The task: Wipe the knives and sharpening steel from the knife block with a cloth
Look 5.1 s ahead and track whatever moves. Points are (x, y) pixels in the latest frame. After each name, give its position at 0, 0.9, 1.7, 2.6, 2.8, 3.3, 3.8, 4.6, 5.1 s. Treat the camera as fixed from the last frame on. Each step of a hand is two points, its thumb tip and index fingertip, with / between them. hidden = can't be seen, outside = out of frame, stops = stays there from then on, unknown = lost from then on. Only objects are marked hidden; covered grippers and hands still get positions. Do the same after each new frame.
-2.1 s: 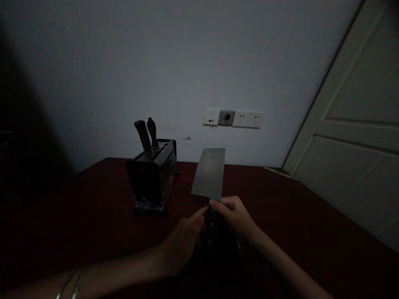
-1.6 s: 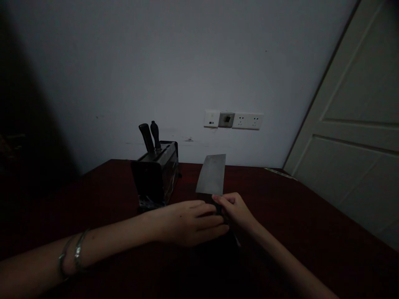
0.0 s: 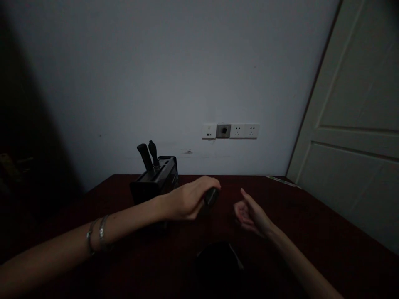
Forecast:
cleaver with black handle: (210, 197) (166, 151) (149, 131) (148, 135) stops
left hand: (207, 203)/(223, 192) (170, 105)/(171, 102) (150, 85)/(147, 78) (153, 91)/(150, 88) (154, 92)/(151, 88) (152, 92)/(150, 90) (154, 92)/(150, 91) stops
right hand: (239, 190)/(242, 221) (240, 198)/(243, 216) (234, 206)/(240, 217) stops

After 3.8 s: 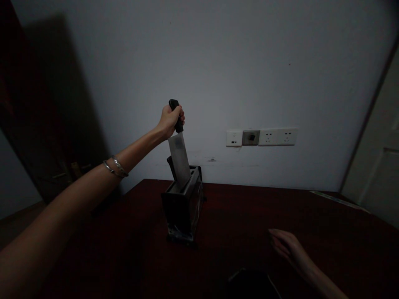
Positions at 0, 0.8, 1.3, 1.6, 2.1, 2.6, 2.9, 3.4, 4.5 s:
cleaver with black handle: (179, 150) (179, 150) (179, 151) (179, 151) (179, 152) (179, 154) (181, 158) (182, 163) (186, 157)
left hand: (183, 109)/(181, 108) (183, 110)/(181, 109) (181, 110)/(180, 110) (181, 110)/(180, 110) (182, 111)/(180, 112) (183, 116)/(181, 115) (185, 122)/(184, 120) (188, 133)/(186, 129) (192, 146)/(190, 143)

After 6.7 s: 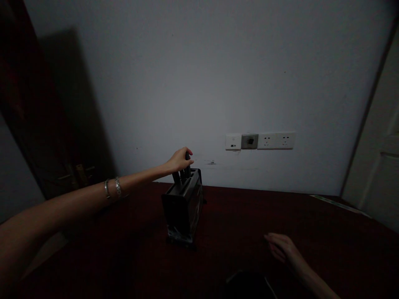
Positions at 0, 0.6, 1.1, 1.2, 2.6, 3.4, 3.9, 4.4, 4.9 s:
left hand: (194, 162)/(192, 156) (195, 168)/(194, 161) (194, 169)/(195, 162) (193, 169)/(194, 162) (190, 161)/(192, 155) (182, 169)/(194, 165) (183, 167)/(197, 164) (183, 168)/(195, 161) (184, 167)/(194, 158)

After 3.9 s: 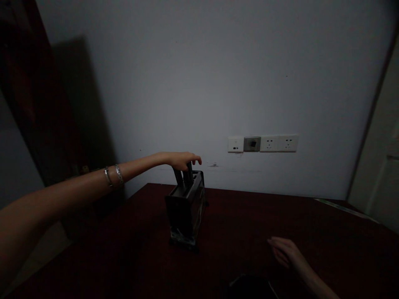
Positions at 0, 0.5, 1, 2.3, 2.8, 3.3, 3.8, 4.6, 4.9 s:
sharpening steel: hidden hidden hidden (183, 169) (183, 169) (184, 169) (184, 169) (183, 164) (183, 161)
left hand: (186, 169)/(201, 166) (186, 170)/(198, 164) (187, 169)/(197, 160) (179, 162)/(187, 160) (179, 167)/(185, 169) (180, 167)/(185, 169) (181, 166)/(186, 169) (179, 154)/(186, 155) (177, 146)/(185, 147)

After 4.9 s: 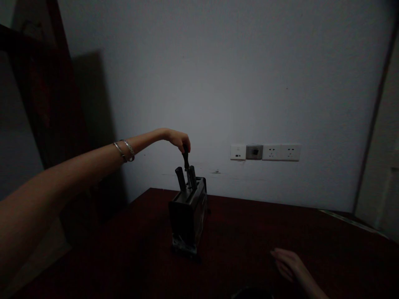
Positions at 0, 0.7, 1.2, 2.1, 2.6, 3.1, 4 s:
sharpening steel: (187, 167) (185, 153) (184, 140) (215, 116) (263, 152) (284, 210) (287, 218)
left hand: (182, 153)/(189, 154) (181, 135)/(188, 137) (179, 115)/(187, 117) (207, 87)/(217, 84) (239, 128)/(251, 121) (243, 210)/(269, 196) (267, 271)/(286, 259)
right hand: (270, 250)/(282, 264) (271, 249)/(282, 266) (270, 248)/(282, 265) (270, 211)/(259, 214) (263, 188)/(245, 181) (271, 207)/(258, 204) (269, 218)/(272, 231)

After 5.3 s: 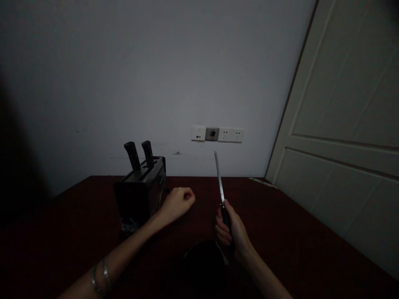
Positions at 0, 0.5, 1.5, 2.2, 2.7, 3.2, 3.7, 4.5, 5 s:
sharpening steel: (222, 197) (223, 201) (217, 217) (216, 217) (217, 216) (217, 218) (216, 220) (221, 218) (224, 219)
dark cloth with white edge: (204, 262) (207, 268) (216, 176) (209, 179) (207, 178) (206, 179) (206, 182) (212, 190) (219, 194)
left hand: (194, 198)/(195, 202) (214, 280)/(208, 256) (210, 181)/(215, 176) (214, 180)/(210, 184) (214, 176)/(208, 182) (215, 179)/(207, 184) (214, 182)/(207, 188) (226, 200)/(218, 206) (234, 205)/(223, 214)
right hand: (225, 201)/(219, 216) (225, 201)/(222, 219) (220, 217)/(219, 235) (218, 216)/(217, 234) (220, 213)/(217, 233) (220, 217)/(218, 234) (218, 219)/(215, 236) (223, 215)/(219, 230) (228, 215)/(224, 227)

